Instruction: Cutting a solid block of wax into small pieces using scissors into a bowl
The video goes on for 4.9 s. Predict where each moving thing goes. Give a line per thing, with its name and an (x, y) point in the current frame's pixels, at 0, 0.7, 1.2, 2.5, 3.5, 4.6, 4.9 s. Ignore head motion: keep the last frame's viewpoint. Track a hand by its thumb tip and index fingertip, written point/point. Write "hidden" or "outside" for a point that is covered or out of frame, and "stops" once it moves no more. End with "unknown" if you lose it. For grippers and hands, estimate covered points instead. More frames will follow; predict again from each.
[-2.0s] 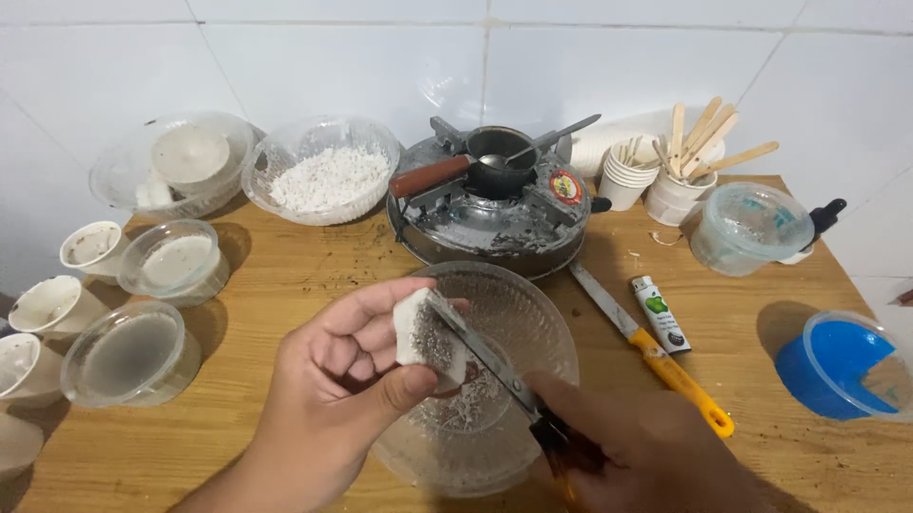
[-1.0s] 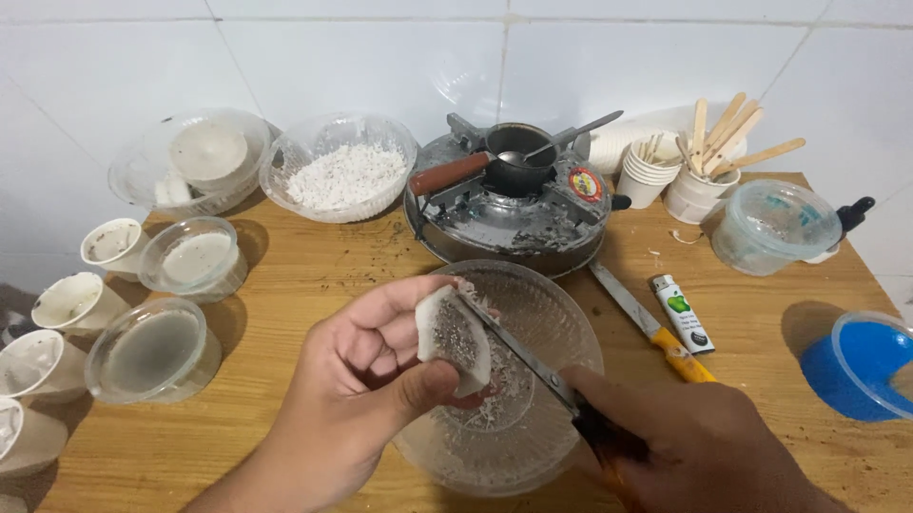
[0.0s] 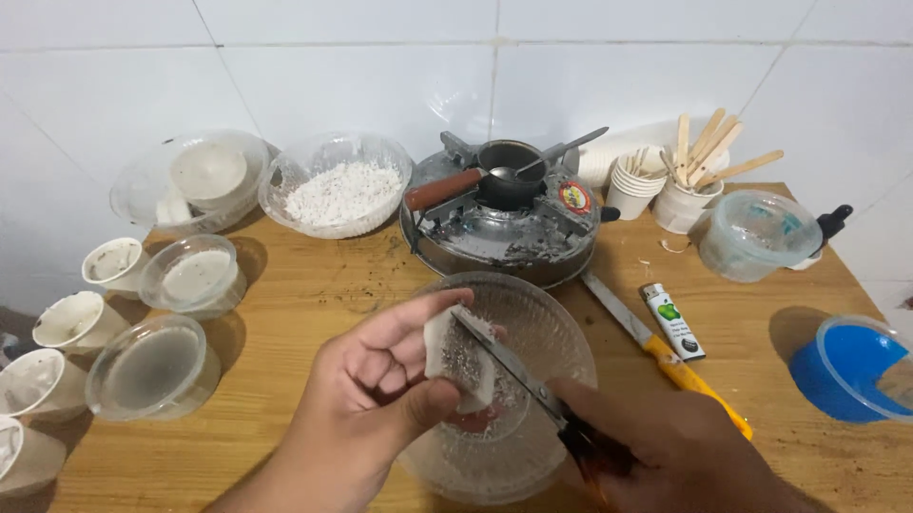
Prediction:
white wax block with dark speckles: (458, 356) (453, 358) (448, 355) (467, 376) stops
left hand: (460, 393)/(469, 296) (442, 388)/(470, 302) (433, 380)/(466, 294) (460, 404)/(485, 308) (458, 410)/(488, 312) (467, 396)/(489, 308) (461, 399)/(486, 308)
right hand: (573, 448)/(547, 384) (590, 444)/(546, 390) (591, 434)/(544, 393) (565, 453)/(531, 393) (562, 451)/(531, 391) (548, 444)/(528, 396) (556, 449)/(530, 391)

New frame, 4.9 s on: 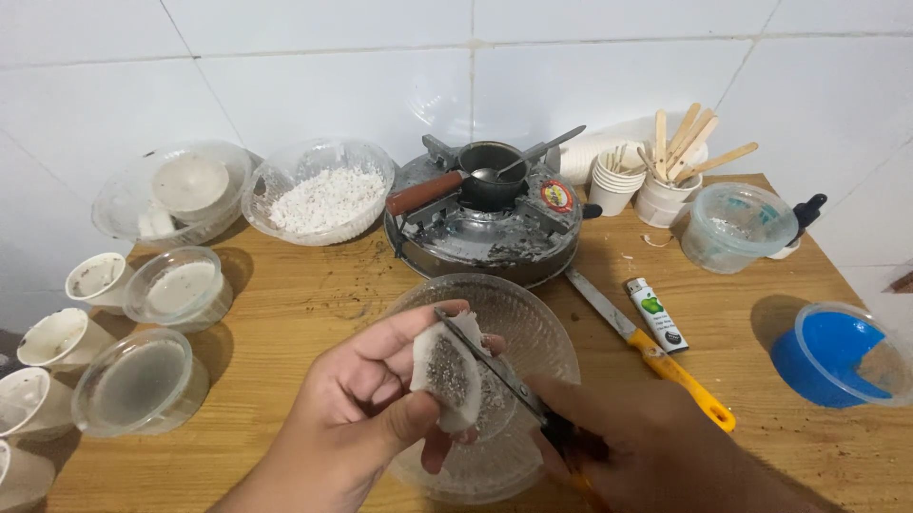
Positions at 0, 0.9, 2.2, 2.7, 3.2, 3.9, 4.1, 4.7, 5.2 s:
white wax block with dark speckles: (447, 373) (446, 379) (447, 384) (442, 382) (410, 401) (402, 403) (405, 417) (417, 419) (421, 419)
scissors with orange and black handles: (536, 409) (538, 411) (540, 407) (552, 381) (530, 406) (534, 422) (541, 426) (546, 425) (531, 432)
left hand: (438, 401)/(465, 310) (438, 409)/(467, 305) (445, 424)/(470, 310) (432, 405)/(453, 281) (395, 382)/(480, 313) (407, 417)/(367, 245) (403, 437)/(385, 254) (436, 452)/(362, 256) (468, 444)/(356, 256)
right hand: (543, 446)/(515, 390) (543, 440)/(516, 396) (549, 437)/(525, 380) (548, 414)/(536, 365) (538, 441)/(523, 379) (553, 469)/(516, 406) (559, 499)/(529, 421) (550, 466)/(547, 425) (527, 483)/(559, 447)

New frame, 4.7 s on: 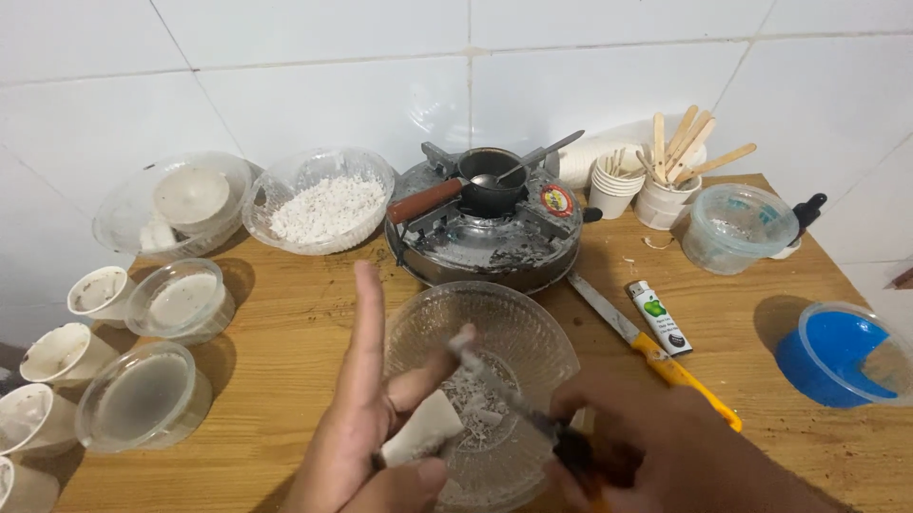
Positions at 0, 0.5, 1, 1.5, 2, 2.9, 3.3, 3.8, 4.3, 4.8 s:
white wax block with dark speckles: (424, 430) (429, 431) (367, 417) (349, 400) (350, 394) (337, 326) (383, 368) (375, 361) (374, 350) (439, 360)
scissors with orange and black handles: (552, 432) (538, 439) (559, 411) (567, 386) (561, 395) (587, 401) (579, 395) (573, 393) stops
left hand: (444, 463)/(366, 267) (477, 456)/(359, 268) (346, 414)/(350, 248) (316, 388)/(363, 259) (309, 378)/(385, 260) (386, 330)/(396, 301) (430, 386)/(448, 342) (391, 377)/(422, 293) (355, 380)/(367, 313) (456, 391)/(430, 290)
right hand: (557, 473)/(554, 431) (535, 491)/(566, 454) (553, 454)/(584, 420) (549, 426)/(594, 398) (541, 431)/(578, 405) (630, 450)/(579, 414) (605, 433)/(566, 407) (609, 420)/(568, 394) (633, 459)/(530, 402) (600, 450)/(541, 388)

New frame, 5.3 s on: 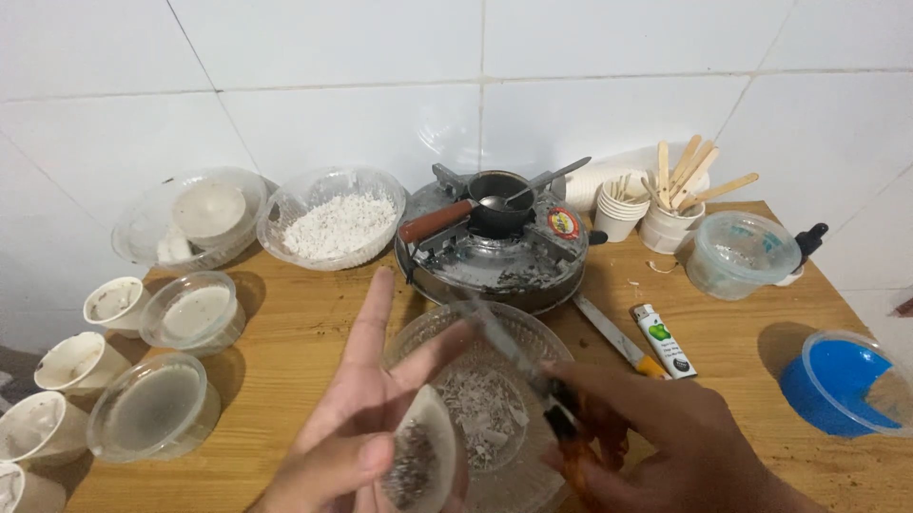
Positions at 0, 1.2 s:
white wax block with dark speckles: (421, 455) (396, 460)
right hand: (562, 451)/(546, 366) (581, 434)/(573, 355)

